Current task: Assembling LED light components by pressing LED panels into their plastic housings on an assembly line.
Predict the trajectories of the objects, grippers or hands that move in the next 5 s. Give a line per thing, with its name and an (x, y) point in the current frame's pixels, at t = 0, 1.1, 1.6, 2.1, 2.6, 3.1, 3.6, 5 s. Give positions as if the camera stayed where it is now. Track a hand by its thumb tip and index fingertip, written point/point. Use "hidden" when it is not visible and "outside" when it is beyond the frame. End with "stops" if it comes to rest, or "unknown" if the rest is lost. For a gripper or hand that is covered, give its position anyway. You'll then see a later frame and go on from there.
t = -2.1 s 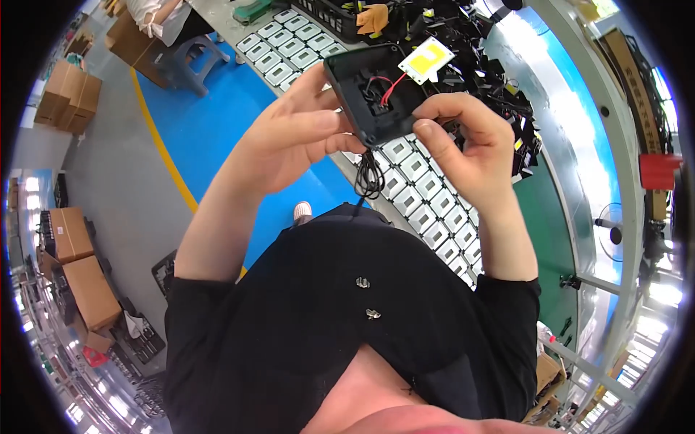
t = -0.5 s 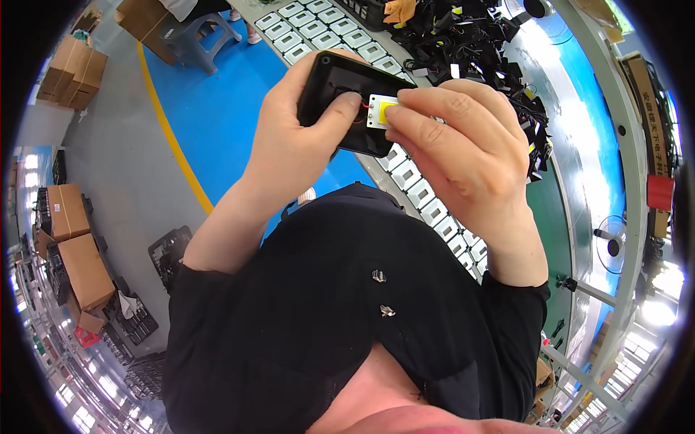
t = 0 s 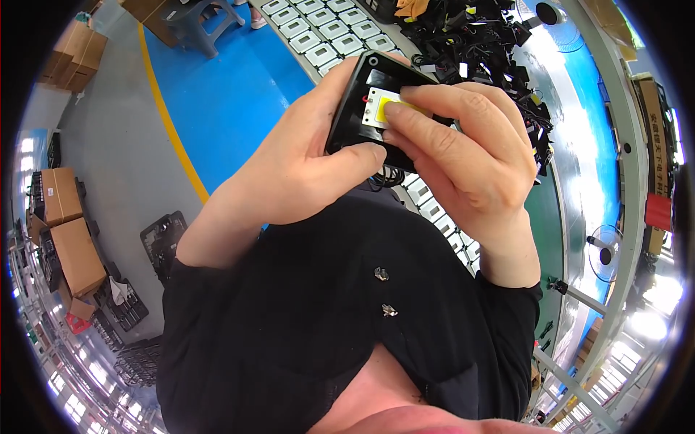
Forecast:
black LED lamp housing with yellow panel and cable: (380, 112) (393, 105) (360, 66) (267, 19) (252, 29) outside hidden hidden
left hand: (378, 155)/(402, 66) (384, 96)/(387, 57) (344, 71)/(345, 26) (270, 29)/outside (249, 26)/outside (249, 104)/(265, 82) (302, 113)/(310, 98) (387, 135)/(392, 125)
right hand: (404, 135)/(402, 109) (396, 106)/(387, 98) (368, 58)/(384, 52) (264, 4)/(265, 3) (257, 22)/(257, 21) outside (476, 108)/(474, 104) (576, 225)/(573, 222)

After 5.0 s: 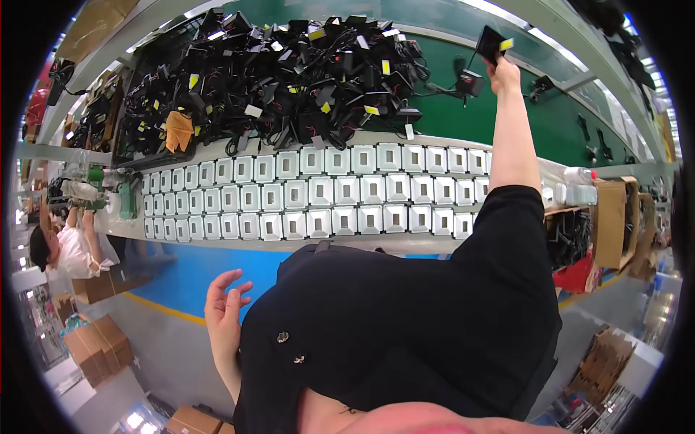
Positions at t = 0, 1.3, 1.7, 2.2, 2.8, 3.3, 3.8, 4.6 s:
black LED lamp housing with yellow panel and cable: (468, 82) (196, 289) (170, 332) (166, 341) (158, 319) (152, 319) (159, 316) (153, 341)
black LED lamp housing with yellow panel and cable: (492, 44) (139, 215) (122, 297) (128, 308) (119, 294) (123, 298) (139, 294) (143, 341)
left hand: (235, 290)/(234, 274) (227, 291)/(185, 263) (155, 337)/(154, 325) (152, 340)/(140, 333) (150, 348)/(146, 333) (139, 342)/(146, 335) (139, 333)/(141, 320) (151, 348)/(150, 332)
right hand: (495, 51)/(492, 51) (178, 227)/(155, 232) (123, 282)/(121, 278) (148, 327)/(138, 310) (147, 307)/(128, 290) (144, 309)/(115, 291) (153, 306)/(135, 294) (187, 369)/(179, 369)

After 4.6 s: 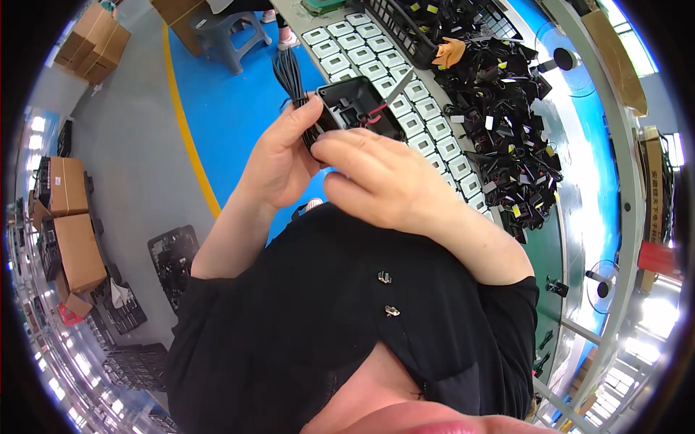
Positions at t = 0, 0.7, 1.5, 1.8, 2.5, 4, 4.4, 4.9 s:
black LED lamp housing with yellow panel and cable: (361, 111) (369, 122) (360, 73) (368, 79) (385, 103) (417, 113) (393, 104) (389, 99)
black LED lamp housing with yellow panel and cable: (369, 95) (268, 103) (263, 97) (262, 95) (296, 79) hidden hidden hidden
left hand: (314, 100)/(341, 96) (349, 108)/(344, 79) (328, 96)/(326, 55) (345, 110)/(333, 53) (357, 90)/(355, 66) (394, 135)/(394, 95) (375, 104)/(369, 76) (380, 94)/(370, 65)
right hand: (343, 185)/(345, 174) (398, 120)/(413, 79) (418, 83)/(406, 85) (410, 101)/(383, 112) (417, 130)/(411, 105) (437, 145)/(417, 112) (443, 128)/(438, 95) (397, 95)/(396, 106)

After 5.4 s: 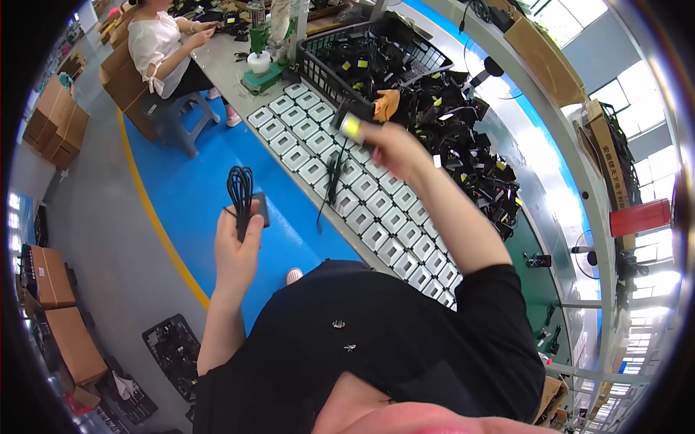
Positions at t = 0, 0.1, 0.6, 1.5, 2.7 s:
black LED lamp housing with yellow panel and cable: (353, 123) (392, 39) hidden hidden hidden
black LED lamp housing with yellow panel and cable: (256, 209) (220, 220) (301, 190) (311, 128) (221, 148)
left hand: (262, 215)/(258, 202) (270, 222)/(264, 206) (357, 257)/(351, 241) (208, 205)/(203, 201) (155, 139)/(152, 132)
right hand: (365, 126)/(361, 133) (407, 52)/(396, 65) (320, 176)/(301, 168) (355, 132)/(342, 131) (211, 216)/(213, 205)

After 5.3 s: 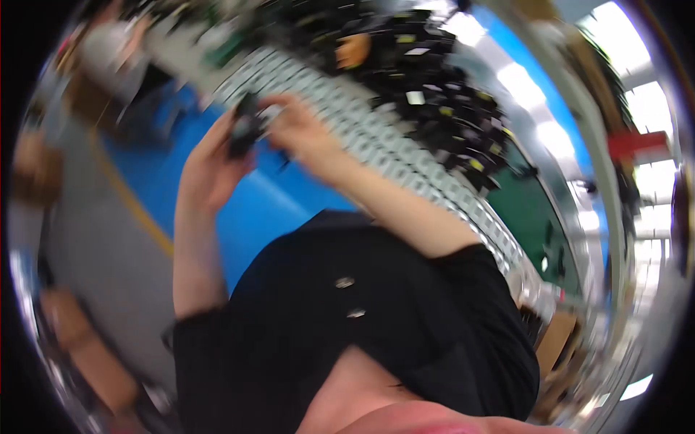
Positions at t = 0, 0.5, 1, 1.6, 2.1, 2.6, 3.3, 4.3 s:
black LED lamp housing with yellow panel and cable: (247, 124) (274, 115) (255, 107) (273, 100) (280, 107) (307, 121) (292, 123) outside
left hand: (224, 123)/(247, 108) (254, 107)/(260, 84) (247, 115)/(237, 83) (267, 100)/(258, 85) (280, 123)/(269, 81) (308, 154)/(291, 81) (285, 137)/(273, 87) (231, 216)/(229, 195)
right hand: (276, 135)/(265, 108) (321, 92)/(315, 74) (305, 120)/(299, 99) (300, 111)/(293, 104) (322, 113)/(314, 98) (332, 139)/(314, 121) (353, 108)/(345, 81) outside/(341, 9)

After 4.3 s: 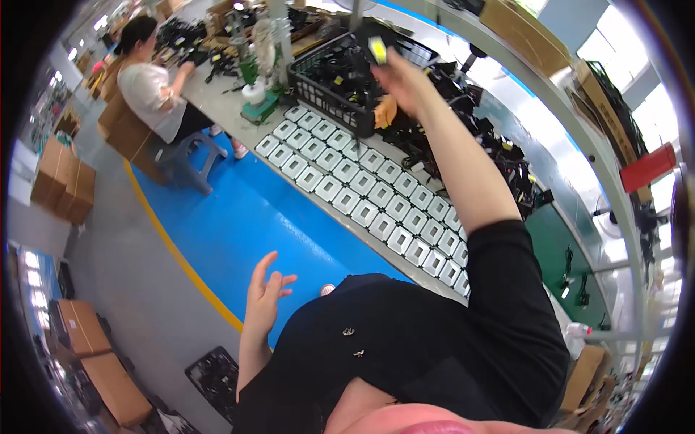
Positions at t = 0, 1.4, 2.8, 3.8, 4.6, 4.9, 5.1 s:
black LED lamp housing with yellow panel and cable: hidden hidden (489, 154) (355, 221) (355, 207) (361, 206) (356, 211)
left hand: (278, 273)/(276, 253) (414, 271)/(404, 259) (441, 174)/(457, 180) (343, 224)/(339, 186) (349, 201)/(340, 173) (359, 199)/(346, 172) (362, 212)/(351, 171)
right hand: (384, 61)/(373, 72) (513, 207)/(526, 195) (524, 198)/(514, 192) (370, 189)/(350, 175) (407, 211)/(409, 205) (411, 223)/(404, 211) (405, 224)/(401, 210)

